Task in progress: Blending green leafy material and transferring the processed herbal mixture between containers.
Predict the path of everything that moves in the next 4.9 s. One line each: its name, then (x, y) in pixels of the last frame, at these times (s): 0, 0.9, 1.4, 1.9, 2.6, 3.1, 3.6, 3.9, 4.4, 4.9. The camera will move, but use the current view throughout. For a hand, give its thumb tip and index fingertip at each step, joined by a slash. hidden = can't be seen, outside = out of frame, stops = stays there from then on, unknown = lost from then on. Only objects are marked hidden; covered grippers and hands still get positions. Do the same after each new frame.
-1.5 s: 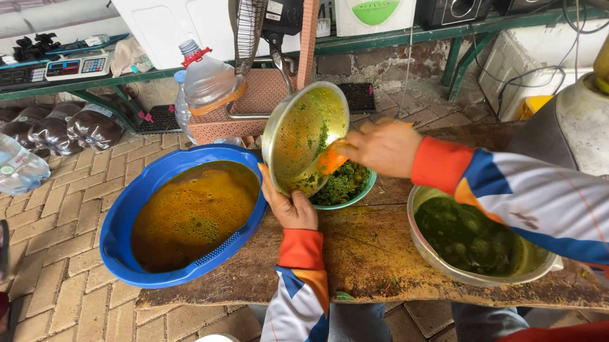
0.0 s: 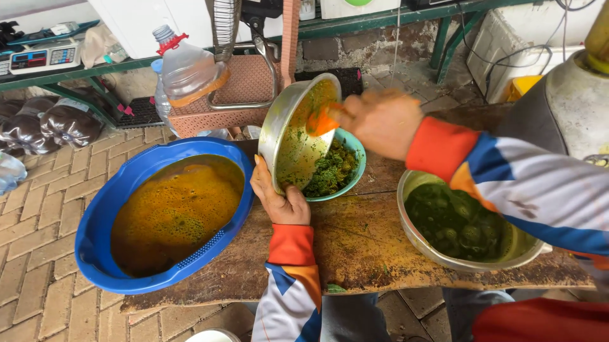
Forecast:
metal strainer bowl: (301, 135) (280, 130) (288, 135) (350, 209) (319, 276) (310, 283) (318, 225) (315, 200) (305, 198) (305, 198)
orange plastic spoon: (324, 120) (335, 151) (449, 125) (369, 195) (360, 278) (348, 289) (349, 228) (384, 192) stops
teal plastic bowl of green pulp: (333, 167) (333, 167) (333, 167) (333, 167) (327, 169) (329, 158) (334, 147) (328, 169) (323, 175) (323, 175)
left hand: (284, 188)/(255, 157) (275, 192)/(240, 170) (298, 191)/(252, 179) (342, 258)/(319, 230) (286, 327)/(278, 296) (273, 327)/(255, 294) (293, 253)/(274, 230) (296, 219)/(298, 209) (354, 273)/(308, 242) (443, 244)/(416, 221)
right hand: (358, 122)/(333, 107) (371, 146)/(351, 140) (509, 148)/(488, 109) (430, 205)/(416, 193) (375, 146)/(365, 139) (363, 143)/(358, 139) (382, 132)/(372, 125) (371, 150)/(364, 149) (510, 176)/(503, 128) (539, 283)/(555, 244)

